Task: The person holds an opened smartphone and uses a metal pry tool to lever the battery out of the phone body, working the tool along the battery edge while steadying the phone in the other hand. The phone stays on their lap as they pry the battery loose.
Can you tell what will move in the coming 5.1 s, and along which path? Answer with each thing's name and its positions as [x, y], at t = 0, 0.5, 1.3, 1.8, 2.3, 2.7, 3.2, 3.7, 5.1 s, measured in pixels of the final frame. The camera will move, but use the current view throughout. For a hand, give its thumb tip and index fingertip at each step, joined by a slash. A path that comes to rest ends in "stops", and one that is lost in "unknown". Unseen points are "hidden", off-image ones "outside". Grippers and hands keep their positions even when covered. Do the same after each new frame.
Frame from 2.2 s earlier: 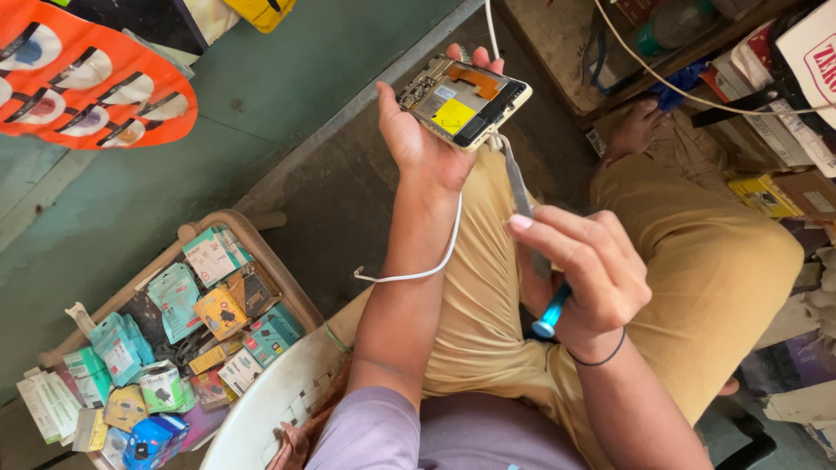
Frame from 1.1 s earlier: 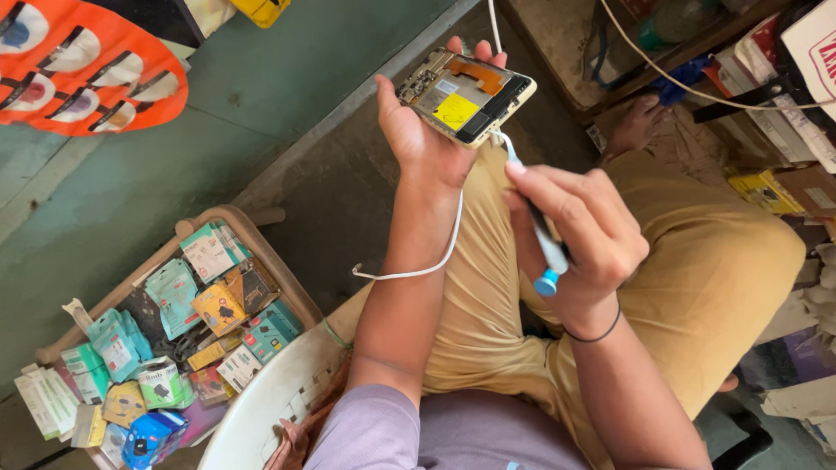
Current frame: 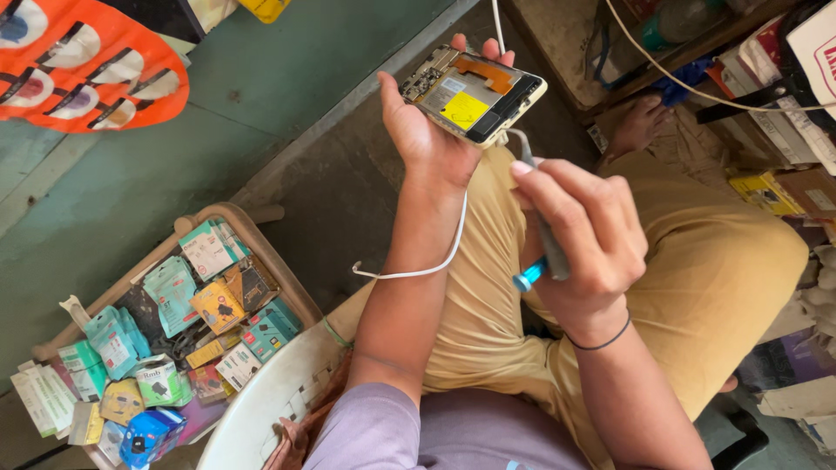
curved metal tweezers: [539, 209] [540, 207] [536, 208] [538, 213] [545, 209] [523, 218] [518, 220] [551, 204] [560, 190]
small blue screwdriver: [530, 275] [530, 275] [528, 277] [530, 282] [538, 277] [518, 291] [515, 296] [543, 277] [547, 265]
right hand: [530, 183]/[526, 169] [529, 179]/[528, 163] [529, 185]/[524, 168] [527, 192]/[524, 175] [533, 181]/[529, 166] [514, 201]/[517, 186] [510, 202]/[508, 185] [534, 177]/[536, 167] [552, 171]/[545, 158]

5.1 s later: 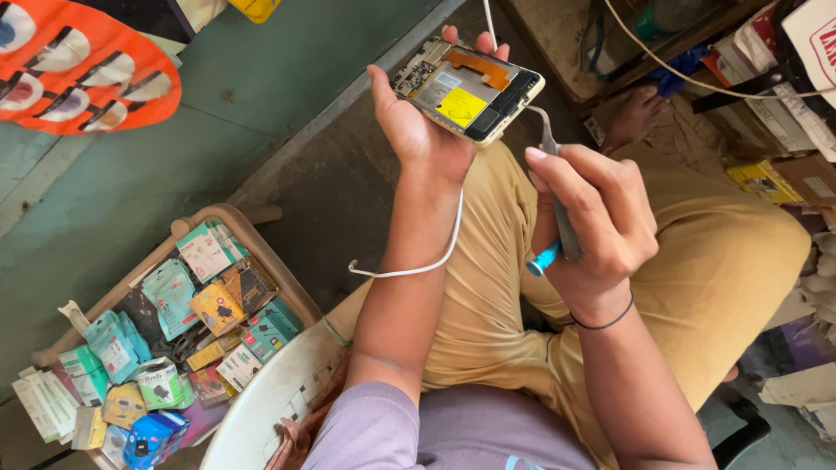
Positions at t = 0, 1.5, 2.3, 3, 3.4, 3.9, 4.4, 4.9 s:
opened smartphone: [468, 90] [470, 91] [471, 91] [483, 91] stops
curved metal tweezers: [556, 183] [557, 177] [558, 177] [571, 208] [568, 206] [563, 206] [569, 208] [560, 202]
small blue screwdriver: [545, 258] [540, 249] [540, 248] [575, 281] [573, 271] [568, 268] [578, 272] [572, 264]
left hand: [373, 64]/[452, 32] [372, 62]/[453, 30] [372, 63]/[450, 30] [373, 63]/[458, 27] [371, 59]/[459, 23] [373, 58]/[460, 23] [373, 57]/[462, 20] [373, 54]/[467, 21]
right hand: [549, 164]/[541, 151] [554, 171]/[540, 148] [553, 166]/[541, 147] [554, 189]/[557, 179] [550, 183]/[557, 178] [542, 182]/[547, 177] [545, 183]/[550, 179] [540, 181]/[542, 178]

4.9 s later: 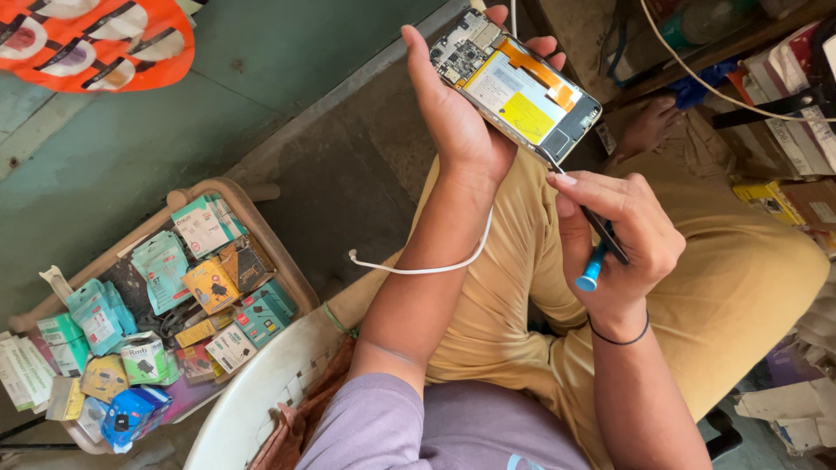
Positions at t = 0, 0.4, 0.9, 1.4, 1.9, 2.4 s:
curved metal tweezers: [585, 206] [587, 206] [590, 206] [571, 190] [574, 188] [569, 170]
small blue screwdriver: [592, 270] [593, 267] [600, 271] [576, 250] [589, 257] [584, 239]
left hand: [401, 35]/[503, 10] [404, 32]/[506, 10] [405, 34]/[510, 14] [412, 31]/[515, 11] [421, 27]/[534, 11] [432, 28]/[545, 27]
right hand: [565, 183]/[569, 180] [566, 185]/[572, 185] [568, 185]/[576, 184] [550, 173]/[550, 165] [557, 173]/[562, 169] [547, 153]/[555, 153]

